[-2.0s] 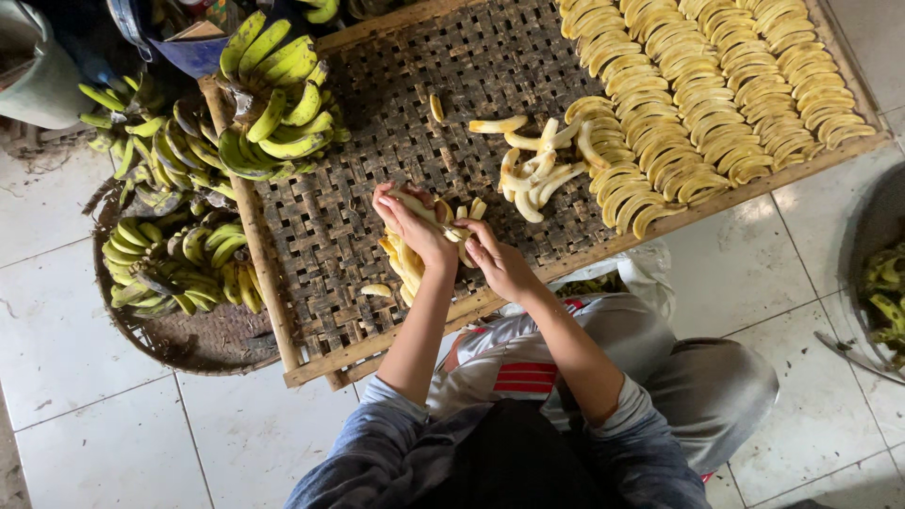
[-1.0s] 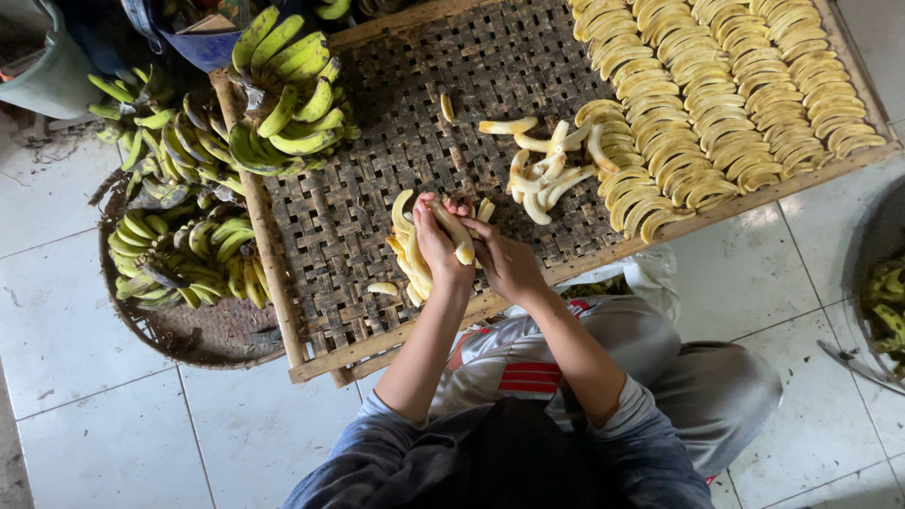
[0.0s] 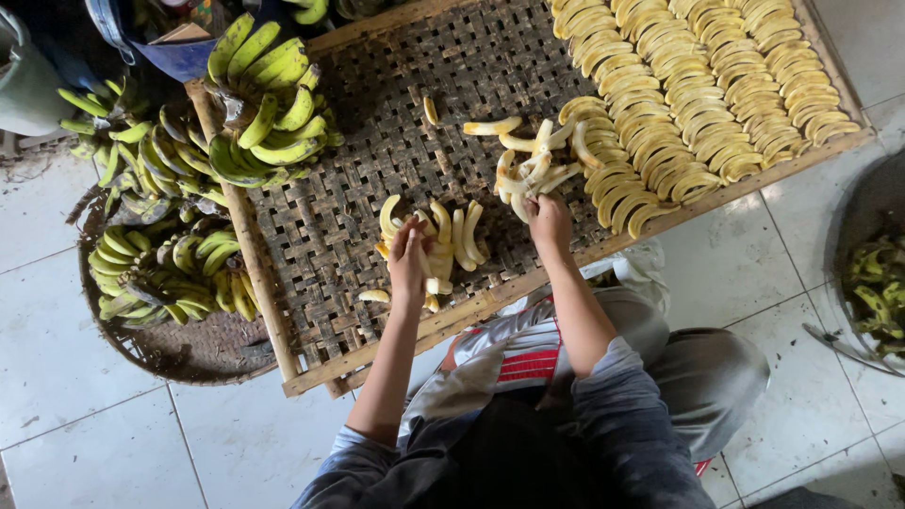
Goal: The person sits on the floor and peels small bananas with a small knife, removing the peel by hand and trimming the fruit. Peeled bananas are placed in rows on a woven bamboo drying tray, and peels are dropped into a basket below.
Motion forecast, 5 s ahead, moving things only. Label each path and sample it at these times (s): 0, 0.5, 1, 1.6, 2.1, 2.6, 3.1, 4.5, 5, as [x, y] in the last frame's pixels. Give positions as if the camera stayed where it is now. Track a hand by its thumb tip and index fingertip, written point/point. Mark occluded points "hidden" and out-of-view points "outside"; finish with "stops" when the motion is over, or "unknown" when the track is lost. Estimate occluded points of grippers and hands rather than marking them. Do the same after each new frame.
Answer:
small knife with turquoise handle: hidden [549, 217] [508, 237] [554, 218] [453, 252] [445, 247] [443, 247] [440, 221] [502, 207]
peeled banana with orange tip: [515, 187] [508, 189] [456, 224] [475, 232] [399, 218] [398, 216] [411, 220] [436, 252] [396, 225]
left hand: [416, 230]/[418, 215] [460, 228]/[464, 220] [431, 191]/[445, 186] [437, 207]/[455, 189] [356, 210]/[354, 188] [352, 209]/[354, 186] [369, 202]/[377, 190] [423, 218]/[443, 207] [411, 230]/[392, 202]
right hand: [515, 192]/[526, 189] [508, 192]/[515, 174] [482, 230]/[493, 199] [524, 221]/[520, 209] [458, 260]/[453, 231] [458, 257]/[448, 232] [459, 257]/[450, 229] [458, 241]/[453, 213] [500, 209]/[515, 185]

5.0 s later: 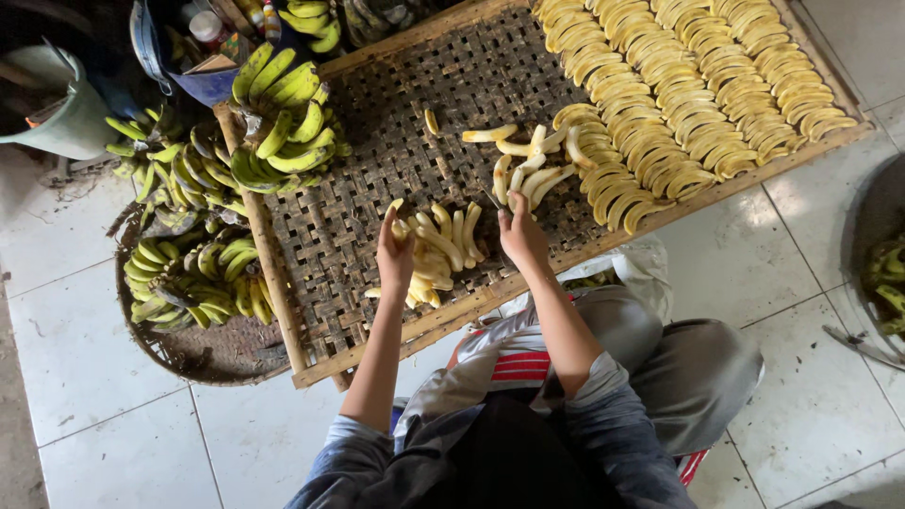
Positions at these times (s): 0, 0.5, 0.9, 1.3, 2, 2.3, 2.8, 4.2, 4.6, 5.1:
small knife with turquoise handle: [499, 206] [509, 208] [467, 209] [532, 250] [707, 404] [698, 343] [696, 312] [529, 202] [500, 202] [491, 197]
left hand: [413, 230]/[395, 205] [412, 257]/[404, 240] [283, 241]/[271, 227] [340, 318]/[331, 308] [343, 316]/[336, 307] [342, 313]/[334, 302] [338, 316]/[330, 304] [486, 187]/[488, 177] [484, 195]/[477, 188] [505, 180]/[505, 178]
right hand: [496, 209]/[510, 186] [490, 202]/[503, 196] [461, 212]/[477, 215] [523, 266]/[530, 252] [686, 395]/[689, 407] [677, 335]/[681, 343] [684, 306]/[688, 309] [514, 207]/[529, 186] [500, 204]/[511, 175] [497, 193]/[510, 183]

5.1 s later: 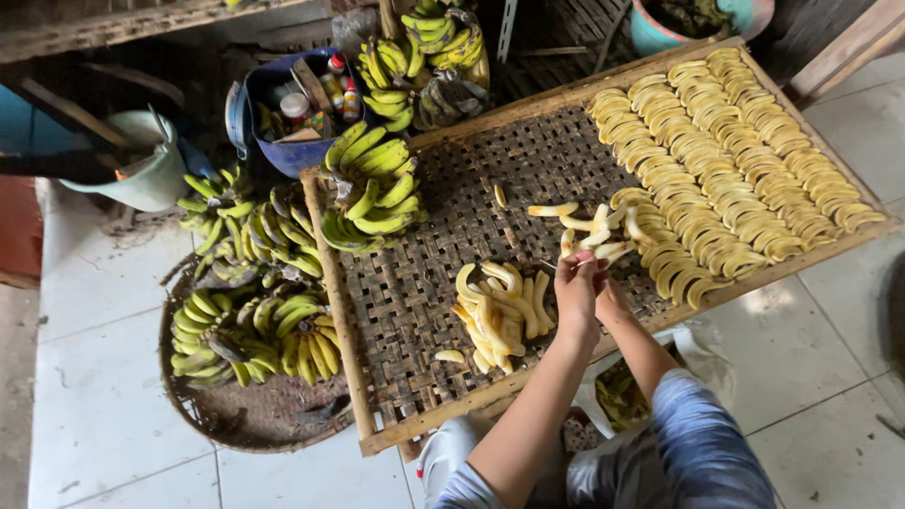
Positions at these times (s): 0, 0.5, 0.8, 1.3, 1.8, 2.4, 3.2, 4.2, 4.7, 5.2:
small knife with turquoise handle: [563, 269] [604, 259] [610, 260] [561, 258] [525, 284] [521, 290] [517, 276] [511, 250] [584, 254] [567, 228]
curved pale peeled banana: [583, 264] [587, 268] [569, 233] [478, 240] [461, 247] [457, 251] [481, 253] [525, 286] [500, 288] hidden
peeled banana with orange tip: [567, 242] [567, 242] [567, 242] [567, 242] [567, 242] [567, 242] [567, 242] [567, 242] [569, 249] [531, 233]
left hand: [592, 253]/[590, 252] [591, 264]/[572, 251] [525, 231]/[513, 216] [446, 223]/[438, 208] [419, 237]/[420, 216] [413, 237]/[417, 218] [445, 228]/[450, 215] [502, 257]/[514, 246] [477, 260]/[484, 260] [492, 244]/[473, 243]
right hand: [570, 266]/[581, 256] [593, 255]/[592, 254] [601, 233]/[576, 236] [546, 284]/[539, 248] [538, 297]/[520, 267] [535, 301]/[516, 275] [527, 286]/[513, 251] [536, 267]/[529, 234] [563, 252]/[586, 252] [553, 237]/[549, 250]

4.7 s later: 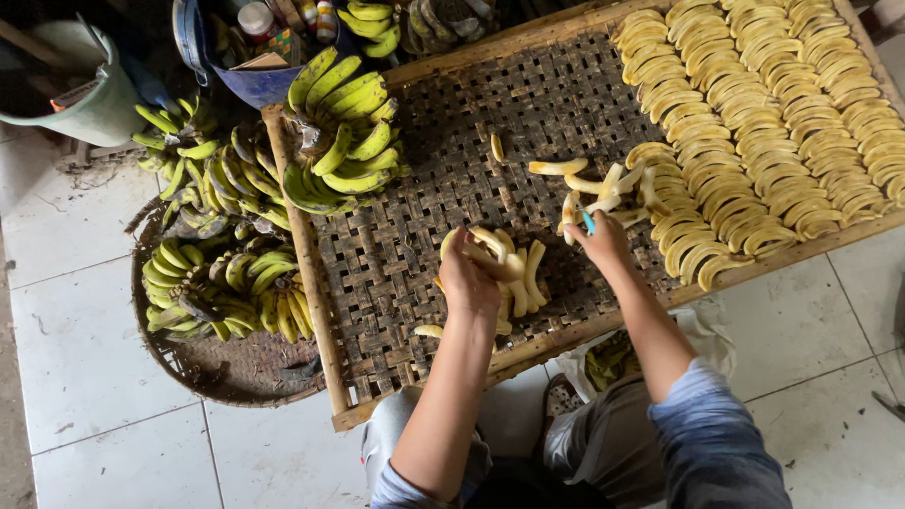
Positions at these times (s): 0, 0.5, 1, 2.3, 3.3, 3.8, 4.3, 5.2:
small knife with turquoise handle: [585, 219] [567, 194] [508, 298] [488, 250] [561, 188] [601, 216] [604, 212] [508, 278]
peeled banana with orange tip: [570, 212] [525, 198] [428, 243] [491, 244] [514, 249] hidden hidden hidden
peeled banana: [599, 224] [599, 224] [599, 224] [599, 224] hidden hidden [622, 218] [429, 215]
left hand: [461, 228]/[470, 226] [476, 214]/[456, 208] [369, 240]/[362, 203] [459, 204]/[478, 190] [496, 221]/[507, 211] [447, 221]/[431, 213] [461, 208]/[460, 198] [378, 204]/[377, 173]
right hand: [562, 216]/[588, 216] [551, 205]/[544, 219] [517, 311]/[510, 266] [513, 267]/[506, 229] [567, 201]/[575, 188] [581, 224]/[619, 198] [595, 225]/[632, 193] [517, 293]/[508, 258]

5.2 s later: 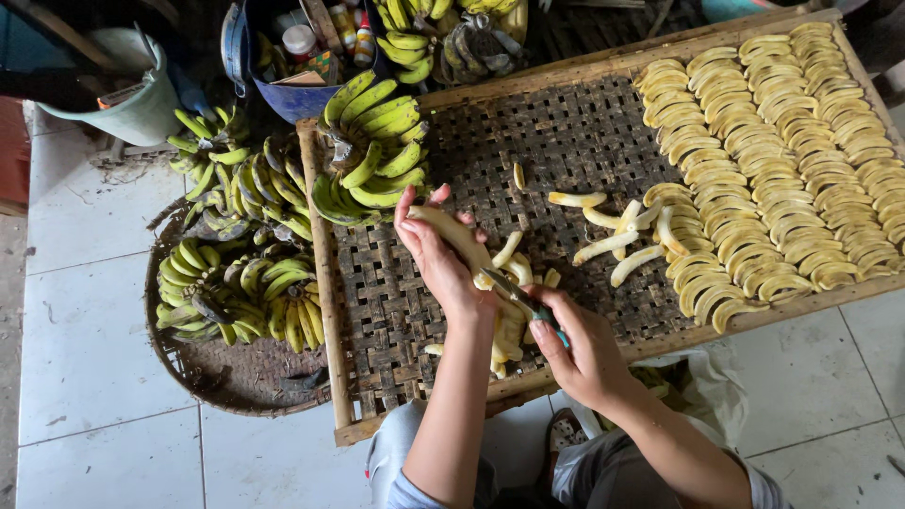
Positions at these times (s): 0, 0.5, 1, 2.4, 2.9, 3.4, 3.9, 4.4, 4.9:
small knife with turquoise handle: [529, 304] [508, 307] [494, 287] [497, 228] [637, 240] [651, 242] [540, 253] [498, 311] [486, 305]
peeled banana: [455, 236] [444, 241] [463, 246] [517, 262] [496, 259] hidden hidden hidden hidden
peeled banana: [635, 260] [635, 260] [635, 260] [635, 260] [635, 260] [653, 251] [444, 255] [415, 256] [416, 251]
left hand: [406, 221]/[408, 191] [392, 231]/[401, 204] [420, 218]/[430, 205] [491, 221]/[513, 215] [473, 249]/[487, 246] [458, 240]/[463, 228] [448, 227]/[439, 199] [368, 234]/[378, 203] [390, 219]/[404, 201]
right hand: [536, 320]/[530, 284] [517, 324]/[513, 278] [515, 302]/[507, 259] [538, 259]/[537, 215] [604, 243]/[651, 229] [629, 256]/[670, 240] [535, 275]/[525, 266] [509, 325]/[500, 276] [506, 315]/[488, 277]

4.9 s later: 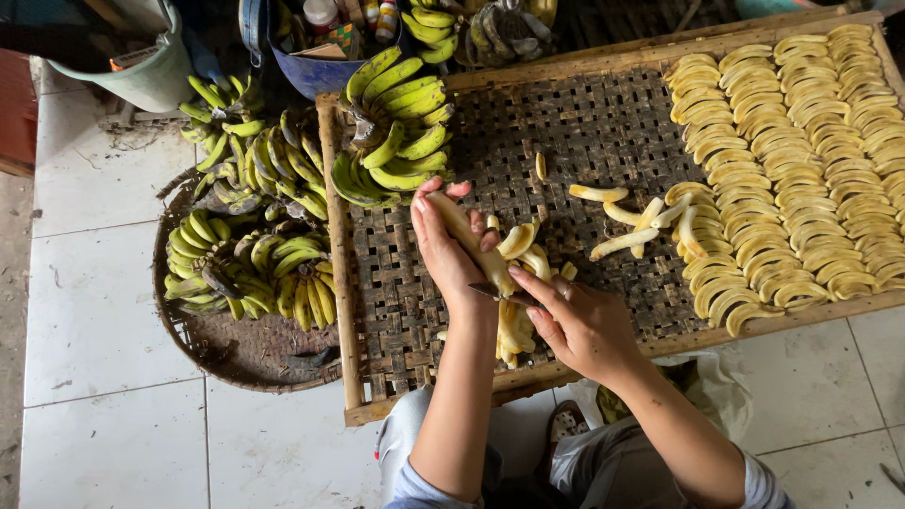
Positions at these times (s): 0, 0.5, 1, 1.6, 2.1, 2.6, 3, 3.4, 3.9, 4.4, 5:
small knife with turquoise handle: [512, 297] [511, 281] [510, 256] [581, 240] [617, 232] [611, 210] [546, 215] [548, 293] [508, 297] [507, 274] [509, 239]
peeled banana: [470, 240] [492, 252] [502, 263] [537, 268] [509, 254] hidden hidden hidden hidden hidden hidden
long peeled banana: [624, 242] [624, 242] [624, 242] [624, 242] [624, 242] [591, 235] [483, 224] [451, 243] [458, 243] [491, 249] [516, 265]
left hand: [418, 203]/[433, 186] [459, 196]/[479, 190] [484, 195]/[502, 195] [520, 212]/[542, 205] [473, 216]/[463, 202] [479, 207]/[466, 187] [486, 190]/[505, 173] [406, 203]/[412, 172] [416, 208]/[425, 186] [472, 201]/[487, 185] [505, 209]/[521, 202]
right hand: [532, 308]/[516, 269] [532, 287]/[517, 248] [539, 270]/[527, 232] [561, 234]/[565, 197] [600, 234]/[655, 215] [589, 204]/[632, 184] [544, 230]/[538, 240] [536, 299]/[533, 264] [527, 302]/[512, 262] [534, 280]/[519, 243] [548, 255]/[533, 220]

